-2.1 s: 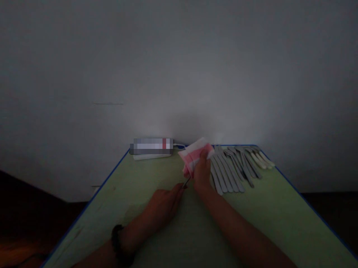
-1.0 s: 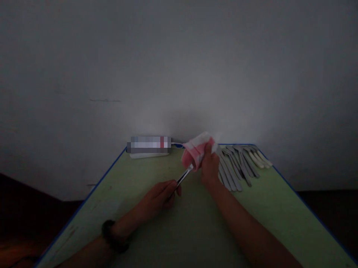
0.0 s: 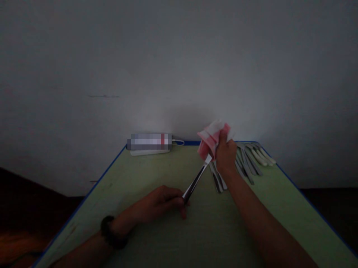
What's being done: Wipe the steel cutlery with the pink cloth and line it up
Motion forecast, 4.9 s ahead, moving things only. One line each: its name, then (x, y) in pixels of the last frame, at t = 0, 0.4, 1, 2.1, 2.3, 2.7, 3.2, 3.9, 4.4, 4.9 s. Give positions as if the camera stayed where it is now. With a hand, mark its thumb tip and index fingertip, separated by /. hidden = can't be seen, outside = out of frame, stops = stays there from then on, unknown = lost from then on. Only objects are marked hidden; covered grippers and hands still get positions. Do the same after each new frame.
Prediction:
pink and white cloth: (214, 139) (207, 143) (194, 151) (203, 148) (192, 165) (165, 208) (172, 203) stops
steel table knife: (207, 163) (196, 163) (196, 163) (192, 169) (180, 171) (139, 152) (190, 162) (203, 169) (204, 168) (210, 166)
bunch of steel table knives: (219, 176) (219, 176) (219, 176) (219, 176) (219, 176) (219, 176) (219, 176) (219, 176) (223, 164) (226, 167)
left hand: (185, 201)/(186, 218) (179, 185)/(178, 201) (182, 188)/(177, 200) (181, 188)/(174, 201) (167, 182)/(159, 198) (134, 174)/(141, 176) (190, 173)/(195, 171) (206, 178)/(202, 174) (208, 168)/(207, 156) (225, 169)/(226, 158)

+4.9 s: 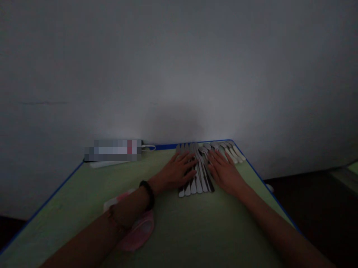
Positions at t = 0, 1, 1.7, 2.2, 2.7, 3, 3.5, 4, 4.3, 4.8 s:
left hand: (195, 173)/(199, 161) (196, 177)/(199, 161) (206, 169)/(207, 156) (202, 163)/(204, 155) unknown
right hand: (209, 168)/(205, 157) (199, 171)/(195, 161) (212, 169)/(209, 162) (207, 173)/(206, 162) (206, 173)/(206, 165) (220, 167)/(218, 160) (222, 172)/(220, 163) (225, 172)/(223, 166) (227, 170)/(224, 163) (227, 169)/(224, 163)

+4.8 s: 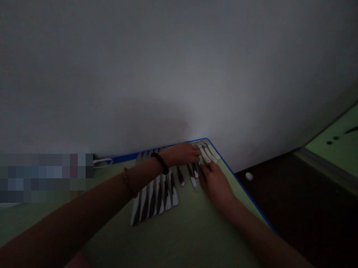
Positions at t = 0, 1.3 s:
left hand: (195, 162)/(194, 164) (194, 154)/(193, 156)

